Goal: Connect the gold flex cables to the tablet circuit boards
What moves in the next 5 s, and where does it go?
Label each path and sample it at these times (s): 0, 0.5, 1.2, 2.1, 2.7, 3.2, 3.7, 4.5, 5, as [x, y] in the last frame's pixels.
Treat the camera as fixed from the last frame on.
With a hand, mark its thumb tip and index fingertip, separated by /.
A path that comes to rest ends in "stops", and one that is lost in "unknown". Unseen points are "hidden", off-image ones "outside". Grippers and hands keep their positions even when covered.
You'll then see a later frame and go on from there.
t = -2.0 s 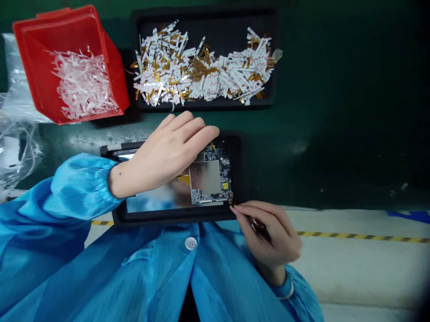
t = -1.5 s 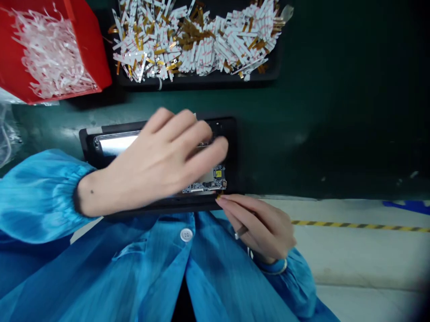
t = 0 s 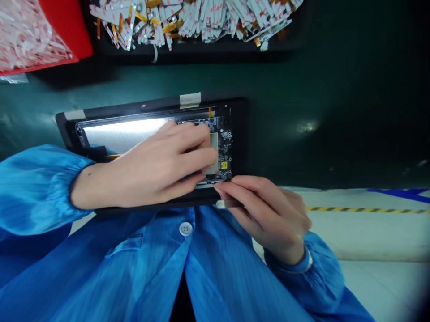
left hand: [204, 172]/[202, 172] [205, 170]/[204, 171] [202, 169]/[203, 171] [201, 169]/[202, 172] [204, 170]/[201, 174] [201, 166]/[204, 171] [204, 165]/[192, 175] [204, 168]/[199, 172] [203, 168]/[198, 171]
right hand: [224, 189]/[221, 187] [230, 190]/[227, 188] [234, 199]/[224, 192] [232, 194]/[225, 187] [228, 196]/[222, 185] [233, 199]/[223, 186] [228, 204]/[221, 196] [226, 197]/[213, 193] [229, 199]/[215, 189]

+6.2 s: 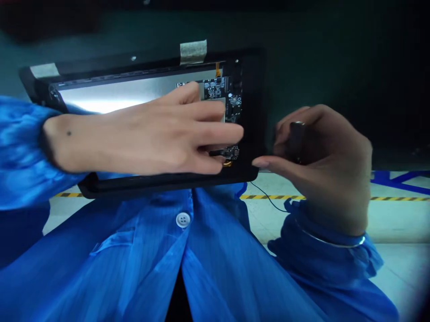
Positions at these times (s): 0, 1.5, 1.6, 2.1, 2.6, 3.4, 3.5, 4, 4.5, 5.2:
open tablet in black tray: hidden hidden hidden hidden [165, 61] [165, 144] stops
metal tweezers: [296, 141] hidden hidden hidden hidden hidden hidden hidden hidden [267, 16]

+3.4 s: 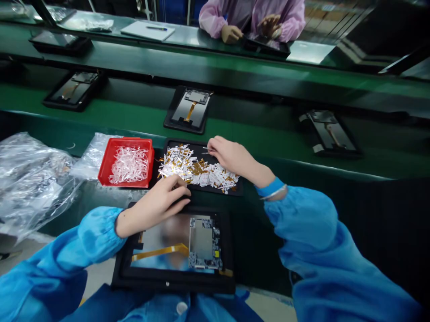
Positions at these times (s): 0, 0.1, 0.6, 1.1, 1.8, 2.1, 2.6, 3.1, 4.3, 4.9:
metal tweezers: [216, 152] [226, 153] [237, 196] [237, 209] [224, 213] [222, 221] [232, 209] [231, 206] [238, 201] [239, 203]
small gold flex cable with white backing: hidden hidden [213, 199] [205, 211] [203, 214] [205, 216] [208, 218] [209, 217] stops
left hand: [188, 200]/[192, 197] [192, 194]/[195, 192] [216, 208]/[209, 211] [192, 212]/[191, 212] [188, 216]/[198, 212] [191, 217]/[199, 213] [199, 213]/[199, 212] [200, 216]/[204, 213] [210, 223]/[210, 213] [203, 231]/[210, 225]
right hand: [211, 155]/[208, 155] [216, 159]/[211, 158] [215, 199]/[218, 191] [217, 210]/[214, 211] [217, 215]/[208, 216] [219, 215]/[209, 216] [212, 213]/[216, 214] [216, 212]/[221, 211] [223, 204]/[236, 200] [224, 204]/[237, 201]

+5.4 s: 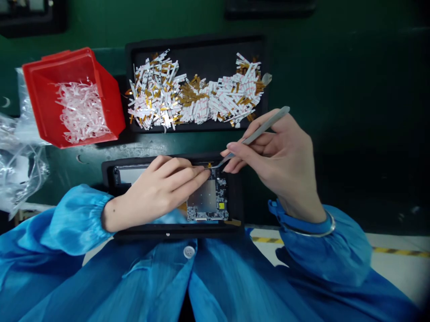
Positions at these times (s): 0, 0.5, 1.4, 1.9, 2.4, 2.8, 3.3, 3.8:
open tablet in black tray: [175, 197] [175, 197] [172, 198] [171, 204] [169, 202] stops
metal tweezers: [253, 137] [255, 140] [269, 248] [261, 248] [250, 257] [241, 250] [231, 256] [225, 251]
left hand: [193, 186]/[208, 172] [190, 185]/[209, 172] [188, 190]/[205, 186] [195, 168]/[195, 162] [198, 175]/[202, 166] [217, 216]/[214, 212] [197, 201]/[194, 200] [199, 207]/[196, 208]
right hand: [224, 146]/[249, 137] [225, 148]/[253, 141] [242, 234]/[247, 233] [236, 231]/[244, 233] [232, 232]/[233, 238] [227, 233]/[221, 233] [228, 232]/[221, 233] [224, 231]/[219, 231]

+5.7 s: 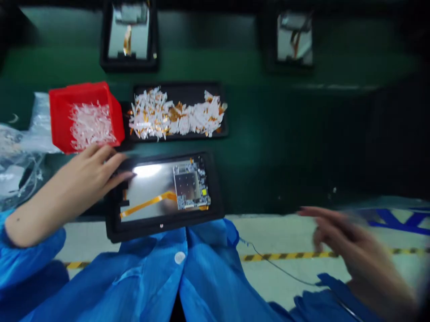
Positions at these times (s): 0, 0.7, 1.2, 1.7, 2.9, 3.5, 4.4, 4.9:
open tablet in black tray: [165, 194] [174, 155] [229, 92] [283, 30] [283, 30] [283, 30] hidden hidden
open tablet in black tray: [293, 39] outside outside [166, 86] [170, 202] stops
metal tweezers: hidden hidden hidden hidden [170, 104] [209, 131] [205, 156] [205, 147]
small gold flex cable with white backing: hidden hidden hidden hidden [166, 119] [187, 139] [183, 162] [188, 162]
left hand: [129, 176]/[128, 169] [126, 92]/[123, 105] unknown
right hand: [328, 256]/[320, 243] [327, 15]/[310, 32] outside/[339, 20] [205, 136]/[200, 138] [154, 119]/[163, 122] [185, 142]/[185, 144] [190, 158]/[189, 163] [189, 156]/[188, 157]

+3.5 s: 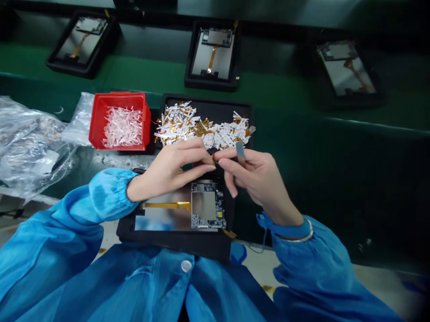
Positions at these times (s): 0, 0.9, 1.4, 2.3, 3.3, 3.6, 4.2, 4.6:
metal tweezers: [241, 157] [227, 176] [228, 166] [240, 158] [241, 157] [240, 158] [241, 157] [276, 165]
small gold flex cable with white backing: [214, 158] [202, 177] [207, 178] [216, 181] [213, 179] stops
left hand: [214, 168]/[211, 173] [188, 173]/[200, 170] [194, 180]/[201, 178] [206, 192]/[204, 191] [209, 176]/[211, 175] [202, 196]/[211, 187] [200, 196]/[213, 185] [197, 195]/[213, 187]
right hand: [213, 164]/[211, 162] [211, 175]/[209, 179] [210, 172]/[208, 173] [222, 169]/[238, 158] [222, 165]/[237, 159] [222, 164]/[236, 159] [220, 168]/[235, 161] [261, 161]/[265, 170]

